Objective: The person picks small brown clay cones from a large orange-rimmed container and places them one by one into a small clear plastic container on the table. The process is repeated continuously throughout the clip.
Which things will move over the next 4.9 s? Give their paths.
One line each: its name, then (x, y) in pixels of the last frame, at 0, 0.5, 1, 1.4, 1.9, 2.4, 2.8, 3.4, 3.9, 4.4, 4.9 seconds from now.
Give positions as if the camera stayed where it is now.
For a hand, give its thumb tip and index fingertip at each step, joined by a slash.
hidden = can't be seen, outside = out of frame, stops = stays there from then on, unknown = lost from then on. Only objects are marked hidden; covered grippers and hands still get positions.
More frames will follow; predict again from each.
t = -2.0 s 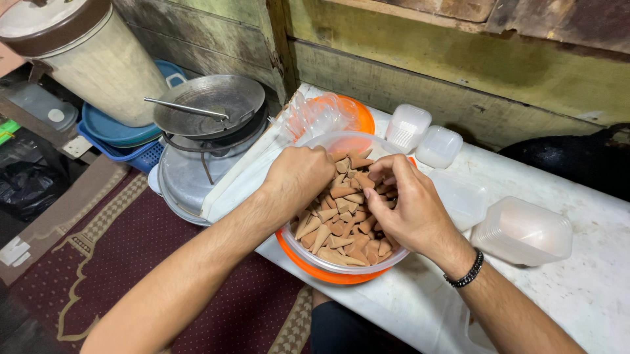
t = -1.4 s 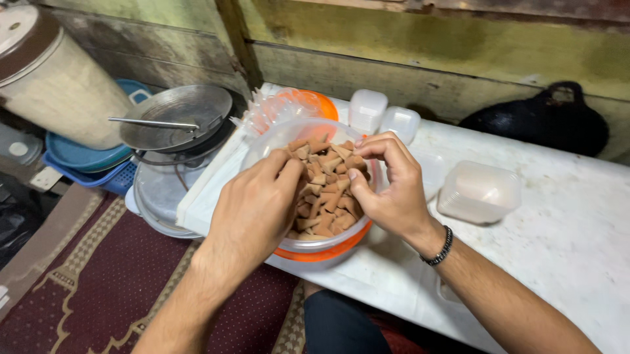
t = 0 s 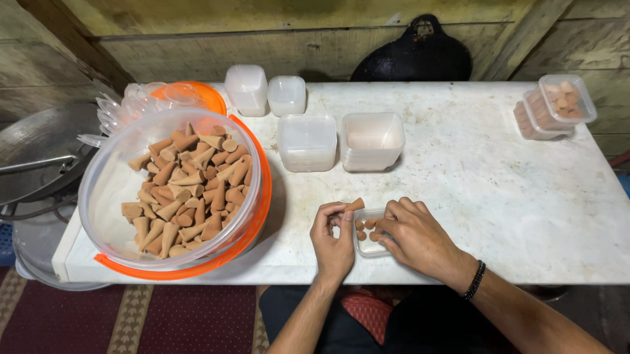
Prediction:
small brown clay cone: (355, 205) (358, 208) (359, 208) (361, 209) (383, 219) (401, 227) (388, 233) (383, 234) stops
left hand: (349, 211)/(346, 208) (351, 214)/(349, 210) (352, 214)/(350, 211) (353, 215)/(351, 211) (378, 228)/(367, 210) (401, 268)/(370, 202) (399, 266)/(372, 204) stops
right hand: (382, 240)/(381, 236) (380, 238)/(379, 235) (378, 238)/(377, 234) (386, 230)/(382, 220) (386, 225)/(385, 221) (405, 233)/(402, 229) (398, 236)/(396, 233) (389, 235)/(392, 232) stops

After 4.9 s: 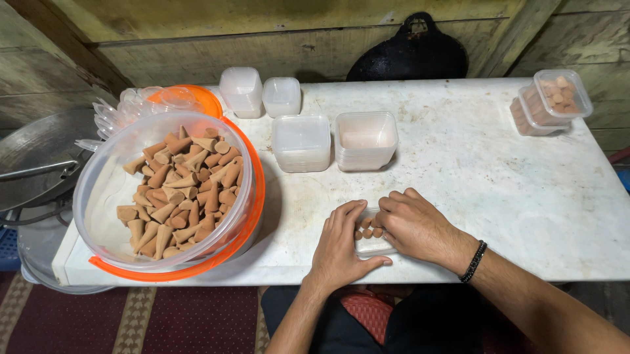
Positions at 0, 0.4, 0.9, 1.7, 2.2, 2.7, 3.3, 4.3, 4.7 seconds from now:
left hand: (389, 262)/(367, 204) (390, 262)/(366, 206) (387, 256)/(365, 204) (392, 270)/(363, 199) (327, 254)/(306, 208) (121, 161)/(124, 142) (127, 193)/(139, 185) (150, 192)/(146, 188) (139, 185)/(133, 174)
right hand: (389, 234)/(386, 228) (393, 233)/(389, 226) (396, 235)/(394, 227) (397, 235)/(398, 228) (338, 209)/(329, 205) (168, 147)/(144, 144) (185, 149)/(150, 146) (176, 161)/(161, 163) (175, 186)/(158, 166)

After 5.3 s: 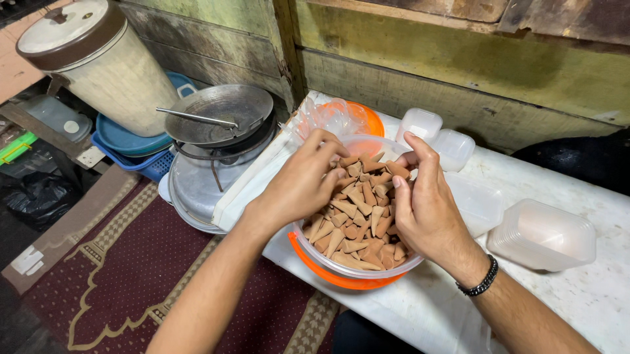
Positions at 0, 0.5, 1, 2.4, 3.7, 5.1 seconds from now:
small brown clay cone: (397, 170) (397, 172) (392, 172) (595, 342) (536, 353) hidden
small brown clay cone: hidden hidden hidden (508, 321) (515, 328) (525, 335)
left hand: (339, 169)/(345, 157) (338, 172)/(335, 162) (333, 170)/(333, 159) (506, 329)/(515, 315) (518, 336)/(520, 324) (525, 340)/(525, 329)
right hand: (402, 180)/(408, 134) (401, 181)/(405, 136) (396, 179)/(386, 150) (583, 346)/(600, 332) outside (525, 348)/(526, 329)

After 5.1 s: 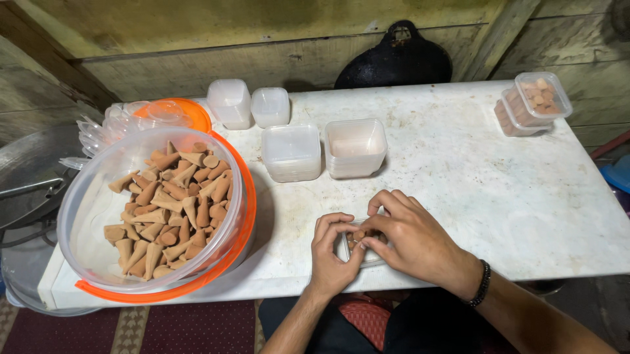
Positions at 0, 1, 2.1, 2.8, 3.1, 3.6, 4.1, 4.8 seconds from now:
small brown clay cone: (359, 235) (362, 252) (354, 257) (354, 257) (354, 257) hidden hidden hidden
left hand: (363, 239)/(359, 230) (370, 280)/(344, 220) (358, 266)/(343, 217) (357, 266)/(342, 218) (365, 272)/(343, 218) (337, 278)/(327, 235) (105, 222)/(107, 200) (109, 200)/(125, 190)
right hand: (363, 245)/(359, 229) (366, 255)/(360, 253) (361, 250)/(355, 254) (354, 260)/(357, 258) (360, 255)/(353, 250) (329, 246)/(324, 241) (173, 190)/(163, 184) (166, 165)/(132, 162)

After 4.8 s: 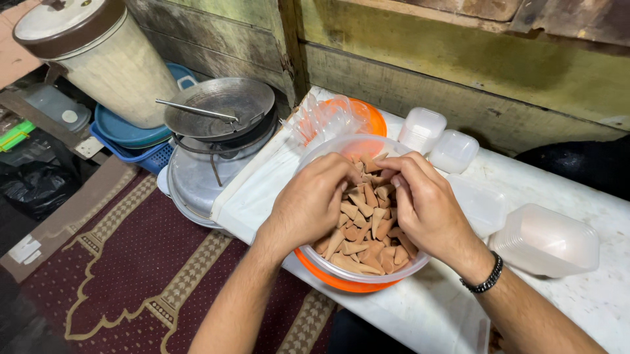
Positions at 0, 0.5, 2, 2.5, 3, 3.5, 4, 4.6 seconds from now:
left hand: (343, 184)/(357, 183) (336, 208)/(353, 191) (350, 209)/(364, 187) (336, 204)/(346, 187) (333, 199)/(348, 185) (331, 191)/(352, 180) (333, 188)/(353, 181) (373, 215)/(396, 208)
right hand: (399, 179)/(376, 164) (393, 180)/(374, 167) (404, 179)/(390, 139) (388, 202)/(375, 175) (402, 199)/(375, 167) (396, 200)/(373, 187) (393, 189)/(376, 183) (475, 279)/(482, 250)

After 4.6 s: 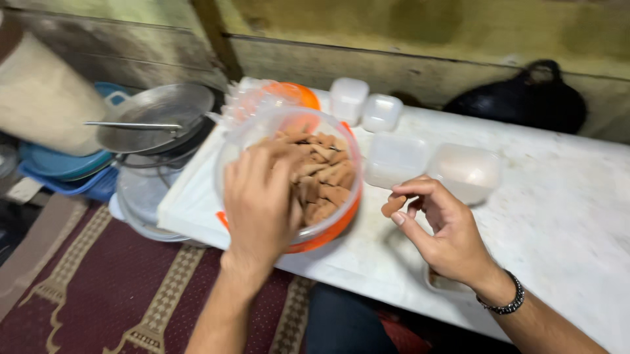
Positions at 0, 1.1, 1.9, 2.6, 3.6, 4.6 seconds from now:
small brown clay cone: (394, 205) (451, 283) (447, 283) (444, 285) (444, 285) hidden
left hand: (286, 175)/(303, 164) (435, 294)/(434, 232) (431, 290)/(434, 232) (429, 289)/(434, 233) (427, 290)/(425, 249) (294, 221)/(297, 218)
right hand: (394, 214)/(394, 187) (457, 288)/(457, 289) (452, 286)/(450, 285) (464, 285)/(456, 282) (448, 252)/(434, 235) (319, 152)/(296, 135)

